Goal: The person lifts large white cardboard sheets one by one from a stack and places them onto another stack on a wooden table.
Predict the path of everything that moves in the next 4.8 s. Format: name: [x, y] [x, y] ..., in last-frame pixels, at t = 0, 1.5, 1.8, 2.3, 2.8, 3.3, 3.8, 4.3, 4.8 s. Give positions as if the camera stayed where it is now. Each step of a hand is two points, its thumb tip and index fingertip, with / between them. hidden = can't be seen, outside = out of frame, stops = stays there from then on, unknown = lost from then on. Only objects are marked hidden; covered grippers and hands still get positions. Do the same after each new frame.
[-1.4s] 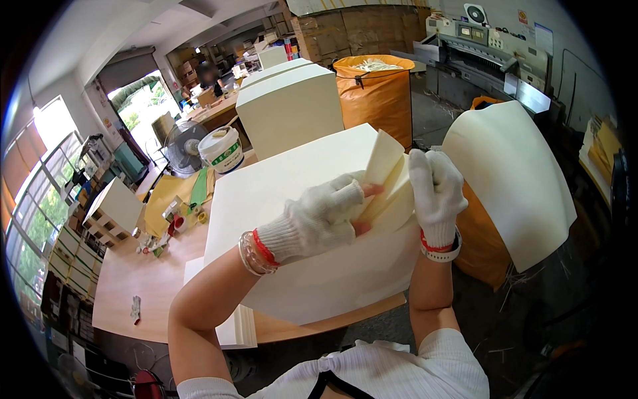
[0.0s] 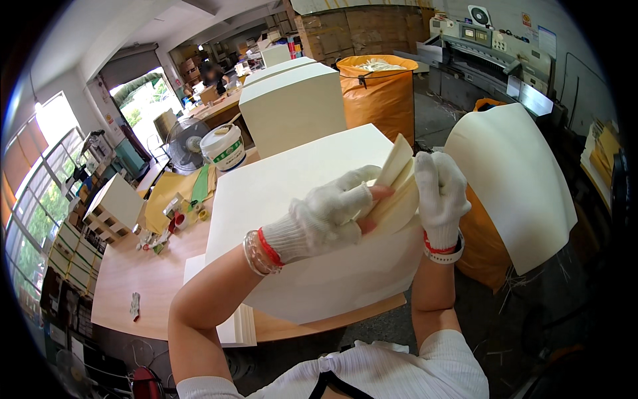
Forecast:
bundle of white cardboard sheets: [302, 180] [301, 179] [302, 179] [302, 179] [301, 181] [294, 192] [148, 185] [134, 238] [225, 287]
left hand: [364, 225]/[387, 203] [363, 224]/[375, 207] [363, 230]/[380, 209] [365, 232]/[379, 211] [363, 224]/[379, 202] [368, 212]/[372, 188] [100, 162]/[98, 148] [155, 261]/[135, 250] [200, 322]/[195, 314]
right hand: [419, 158]/[421, 161] [419, 158]/[424, 176] [419, 156]/[425, 175] [420, 155]/[427, 178] [427, 159]/[428, 174] [379, 223]/[376, 208] [233, 294]/[217, 275] [207, 306]/[204, 286] [246, 313]/[252, 299]

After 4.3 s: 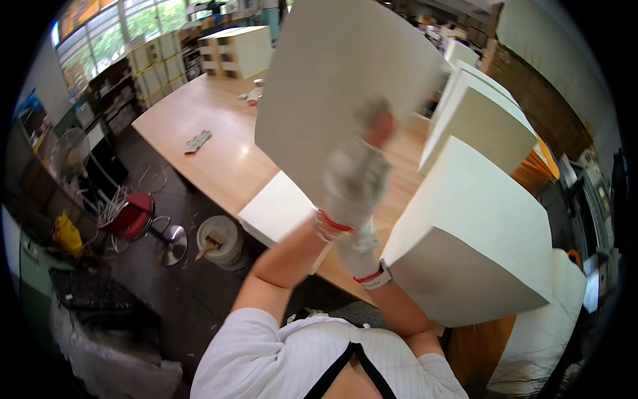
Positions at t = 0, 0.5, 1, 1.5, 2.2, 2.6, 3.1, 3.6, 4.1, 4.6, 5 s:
bundle of white cardboard sheets: [334, 95] [322, 201] [310, 206] [309, 204] [328, 245] stops
bundle of white cardboard sheets: [478, 209] [478, 209] [478, 209] [478, 209] [478, 209] [499, 198] stops
left hand: [374, 144]/[374, 116] [270, 211]/[271, 200] [246, 225]/[251, 217] [245, 223]/[249, 217] [462, 224]/[487, 209] [520, 264]/[523, 261] [517, 277]/[528, 261] [516, 271]/[533, 266] [516, 268]/[528, 269] [517, 274]/[536, 272] [522, 271]/[536, 269]
right hand: [341, 218]/[355, 198] [326, 239]/[338, 231] [311, 270]/[323, 250] [312, 271]/[321, 253] [540, 298]/[549, 284] [553, 264]/[559, 263] [563, 264]/[561, 261] [560, 265]/[562, 262] [558, 265]/[562, 261] [559, 266]/[563, 261] [561, 265]/[558, 267]

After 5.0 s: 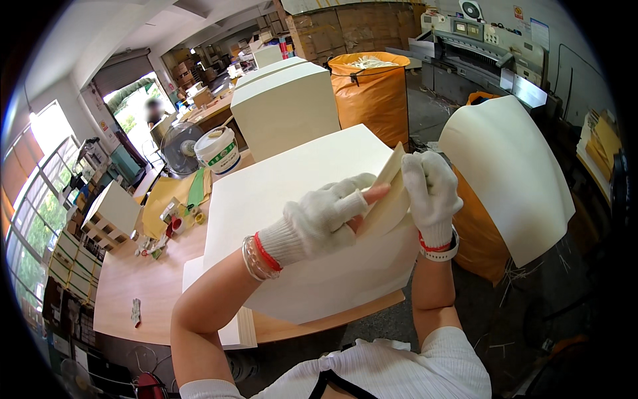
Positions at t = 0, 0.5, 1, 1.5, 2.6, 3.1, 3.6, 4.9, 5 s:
bundle of white cardboard sheets: [300, 179] [300, 178] [300, 179] [300, 179] [302, 178] [294, 178] [270, 181] [185, 309] [182, 313]
left hand: [359, 224]/[371, 207] [352, 225]/[373, 208] [358, 228]/[372, 206] [359, 225]/[369, 205] [362, 233]/[370, 207] [357, 224]/[367, 198] [309, 168]/[316, 140] [190, 326]/[186, 319] [191, 337]/[189, 331]
right hand: [409, 163]/[410, 167] [410, 161]/[413, 169] [412, 160]/[414, 169] [413, 159]/[417, 169] [414, 157]/[421, 177] [409, 186]/[413, 177] [310, 260]/[302, 248] [244, 313]/[248, 299] [247, 325]/[251, 307]

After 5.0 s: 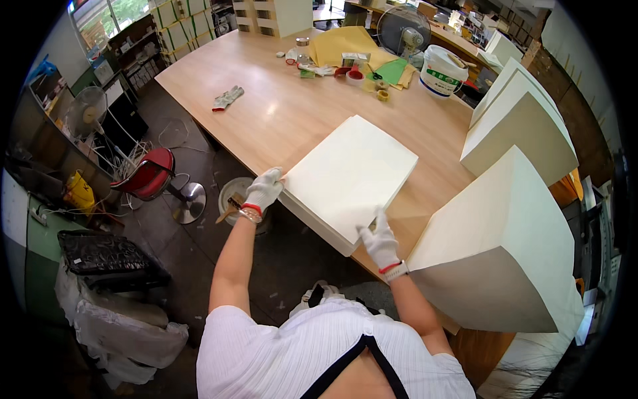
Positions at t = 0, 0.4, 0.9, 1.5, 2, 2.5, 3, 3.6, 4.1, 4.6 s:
bundle of white cardboard sheets: [351, 175] [340, 170] [469, 287] stops
bundle of white cardboard sheets: [526, 216] [526, 216] [526, 216] [526, 216] [519, 198] [517, 197] stops
left hand: [281, 179]/[284, 171] [276, 185]/[281, 179] [276, 183]/[279, 168] [525, 269]/[549, 265] [546, 287]/[548, 283] [540, 300]/[552, 286] [542, 296]/[555, 293] [545, 290]/[552, 294] stops
right hand: [355, 228]/[371, 215] [345, 245]/[359, 230] [360, 256]/[370, 237] [556, 320]/[558, 315] [576, 289]/[574, 296] [580, 298]/[569, 304] [579, 298]/[574, 299] [580, 298]/[570, 304] stops

